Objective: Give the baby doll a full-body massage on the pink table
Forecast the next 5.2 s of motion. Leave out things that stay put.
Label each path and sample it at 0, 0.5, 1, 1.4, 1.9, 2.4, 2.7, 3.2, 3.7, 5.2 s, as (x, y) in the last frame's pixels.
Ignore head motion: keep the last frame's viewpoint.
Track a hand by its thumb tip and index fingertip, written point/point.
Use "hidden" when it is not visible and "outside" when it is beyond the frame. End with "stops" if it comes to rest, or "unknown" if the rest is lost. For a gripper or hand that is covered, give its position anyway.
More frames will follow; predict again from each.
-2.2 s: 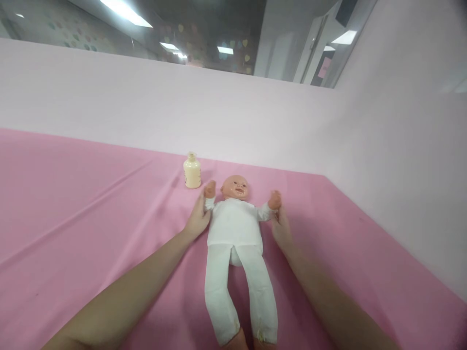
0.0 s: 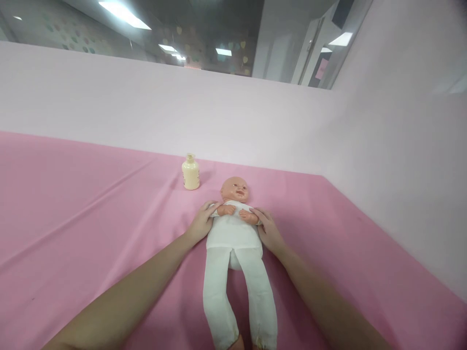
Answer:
left hand: (213, 215)/(223, 203) (199, 202)/(195, 200) (205, 203)/(199, 189) (213, 213)/(223, 201) (213, 208)/(213, 194) (209, 206)/(200, 189) (212, 204)/(205, 188) (214, 206)/(214, 200) (215, 206)/(215, 196) (214, 209)/(215, 202)
right hand: (262, 225)/(251, 210) (273, 212)/(286, 203) (271, 212)/(281, 199) (261, 222)/(252, 208) (263, 216)/(267, 200) (270, 210)/(284, 198) (267, 209)/(276, 197) (262, 212)/(261, 207) (264, 214)/(263, 202) (265, 212)/(262, 215)

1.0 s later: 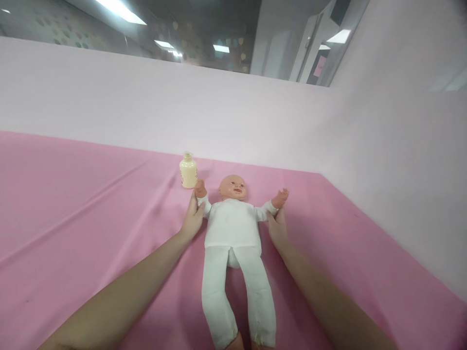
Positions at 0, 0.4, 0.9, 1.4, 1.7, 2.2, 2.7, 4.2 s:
left hand: (204, 202)/(198, 188) (212, 212)/(221, 199) (212, 207)/(212, 192) (207, 204)/(199, 188) (211, 202)/(203, 186) (213, 205)/(212, 199) (213, 205)/(213, 194) (212, 208)/(213, 200)
right hand: (269, 210)/(280, 197) (259, 220)/(251, 206) (261, 214)/(265, 198) (269, 208)/(283, 196) (266, 207)/(274, 194) (261, 210)/(260, 205) (262, 212)/(262, 200) (263, 210)/(260, 213)

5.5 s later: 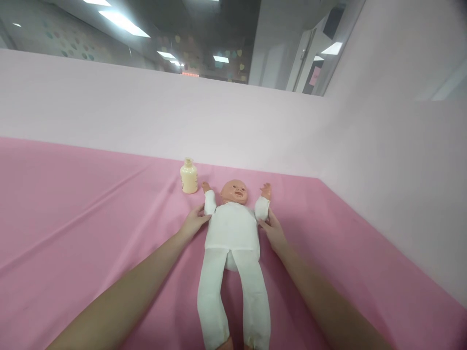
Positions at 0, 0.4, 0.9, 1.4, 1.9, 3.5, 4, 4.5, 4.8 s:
left hand: (212, 215)/(211, 203) (212, 218)/(206, 216) (211, 213)/(207, 205) (211, 215)/(209, 203) (211, 218)/(212, 209) (209, 216)/(207, 201) (212, 217)/(212, 210) (208, 211)/(208, 204) (208, 212)/(209, 206)
right hand: (259, 220)/(264, 204) (260, 224)/(260, 224) (262, 216)/(266, 207) (261, 219)/(261, 209) (262, 223)/(263, 222) (259, 221)/(261, 209) (260, 222)/(256, 219) (261, 218)/(264, 204) (261, 218)/(259, 208)

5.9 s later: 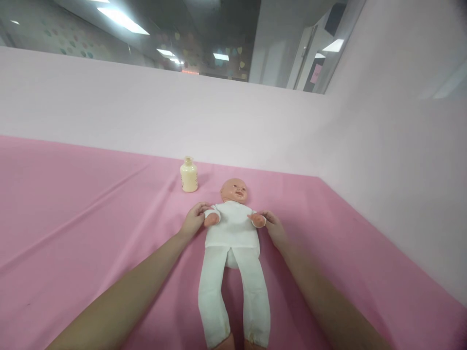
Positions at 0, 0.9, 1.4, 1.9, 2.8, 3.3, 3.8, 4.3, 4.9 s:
right hand: (260, 219)/(258, 215) (261, 217)/(261, 206) (262, 219)/(262, 207) unknown

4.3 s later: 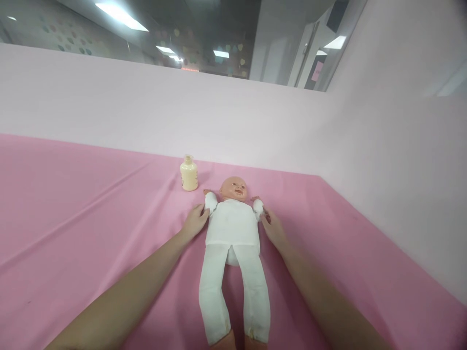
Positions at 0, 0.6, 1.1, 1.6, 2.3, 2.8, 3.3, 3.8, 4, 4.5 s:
left hand: (210, 208)/(210, 212) (209, 214)/(212, 204) (212, 212)/(214, 207) (211, 210)/(215, 201) (211, 211)/(212, 200) (211, 213)/(207, 211) (211, 208)/(209, 199) (209, 208)/(208, 215) (209, 212)/(212, 208) (206, 215)/(208, 211)
right hand: (262, 215)/(262, 207) (262, 217)/(264, 206) (263, 218)/(261, 215) (265, 214)/(264, 208) (261, 215)/(266, 206) (263, 220)/(264, 215) (261, 217)/(257, 212) (262, 214)/(261, 220) stops

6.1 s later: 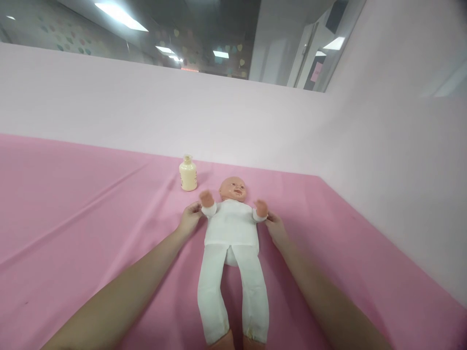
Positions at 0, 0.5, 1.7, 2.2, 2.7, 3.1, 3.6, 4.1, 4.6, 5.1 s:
right hand: (261, 219)/(258, 212) (261, 219)/(256, 213) (261, 214)/(265, 202) (263, 219)/(262, 216) (260, 215)/(265, 202) (261, 215)/(261, 204) (262, 218)/(263, 212) (262, 219)/(261, 216) (263, 216)/(272, 201) (263, 214)/(272, 199)

